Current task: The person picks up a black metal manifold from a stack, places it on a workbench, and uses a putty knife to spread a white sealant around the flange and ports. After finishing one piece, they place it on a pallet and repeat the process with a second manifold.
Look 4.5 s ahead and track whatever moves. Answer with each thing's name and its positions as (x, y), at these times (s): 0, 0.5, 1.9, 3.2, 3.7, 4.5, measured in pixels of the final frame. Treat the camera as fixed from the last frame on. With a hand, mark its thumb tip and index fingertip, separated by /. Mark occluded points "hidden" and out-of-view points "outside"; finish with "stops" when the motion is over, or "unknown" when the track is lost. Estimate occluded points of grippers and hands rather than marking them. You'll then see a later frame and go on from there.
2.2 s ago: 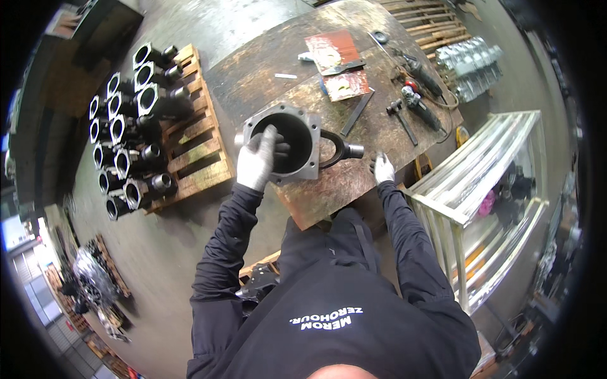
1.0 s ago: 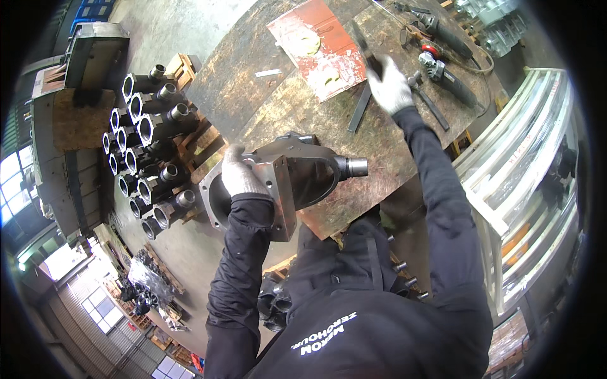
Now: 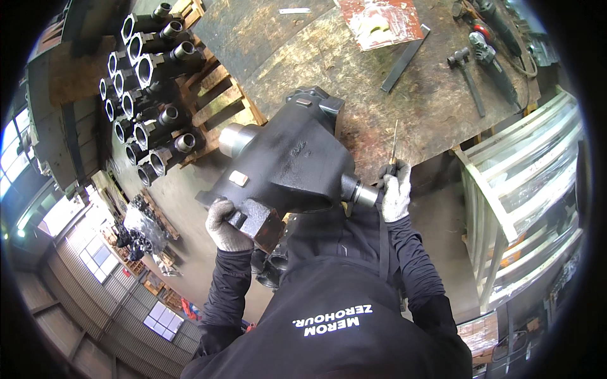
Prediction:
black cast metal manifold: (285, 161) (283, 172) (283, 171) (271, 178) (269, 181) (275, 180)
putty knife with dark handle: (393, 159) (372, 173) (403, 61) (315, 177) (307, 180) (308, 200)
left hand: (225, 204)/(225, 203) (235, 231)/(237, 216) (208, 214)/(220, 210) (221, 224)/(237, 210) stops
right hand: (389, 177)/(390, 163) (371, 182)/(378, 172) (407, 74)/(405, 55) (344, 186)/(325, 174) (334, 190)/(316, 178) (333, 210)/(316, 198)

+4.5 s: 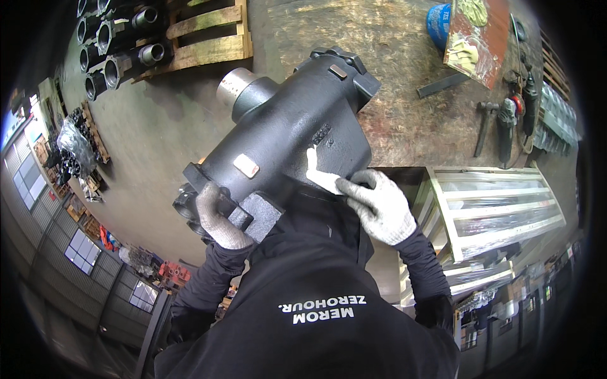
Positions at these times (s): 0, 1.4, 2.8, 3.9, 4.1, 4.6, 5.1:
putty knife with dark handle: (340, 187) (347, 201) (352, 210) (352, 201) (370, 196) (345, 178) (335, 197)
left hand: (204, 185)/(220, 167) (207, 174)/(226, 161) (213, 172)/(231, 158) (213, 177)/(235, 157) (211, 175)/(235, 157) (208, 177)/(233, 161) (211, 176)/(238, 162)
right hand: (353, 201)/(341, 183) (353, 223)/(349, 200) (354, 230)/(355, 210) (355, 224)/(357, 201) (371, 217)/(372, 196) (347, 201)/(349, 179) (336, 222)/(338, 199)

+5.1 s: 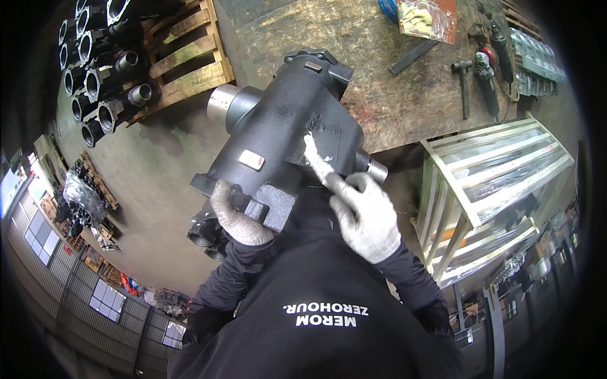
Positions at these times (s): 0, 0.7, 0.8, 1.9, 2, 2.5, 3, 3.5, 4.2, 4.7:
putty knife with dark handle: (330, 177) (319, 185) (330, 177) (395, 73) (417, 54) (419, 52) (325, 134) (304, 175) (303, 170) (299, 168)
right hand: (337, 202)/(333, 178) (329, 206)/(322, 181) (334, 201)/(329, 174) (394, 95)/(398, 73) (413, 69)/(420, 53) (417, 65)/(420, 51) (350, 153)/(340, 134) (320, 192)/(308, 172) (316, 193)/(306, 172) (314, 188)/(304, 167)

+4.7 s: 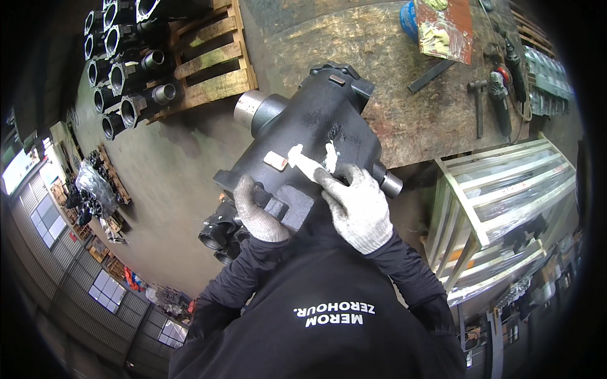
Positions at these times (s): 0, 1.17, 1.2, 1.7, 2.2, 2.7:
black cast metal manifold: (303, 142) (302, 148) (302, 148) (308, 154) (305, 157) (302, 154)
putty knife with dark handle: (320, 175) (396, 160) (395, 159) (380, 167) (367, 191) (354, 205)
left hand: (240, 178)/(255, 168) (232, 183)/(249, 167) (232, 184)/(249, 167) (240, 198)/(251, 187) (231, 199)/(239, 200) (228, 195)/(232, 195)
right hand: (332, 195)/(325, 174) (403, 163)/(395, 148) (403, 160)/(394, 145) (386, 167)/(377, 155) (372, 204)/(367, 188) (357, 220)/(354, 204)

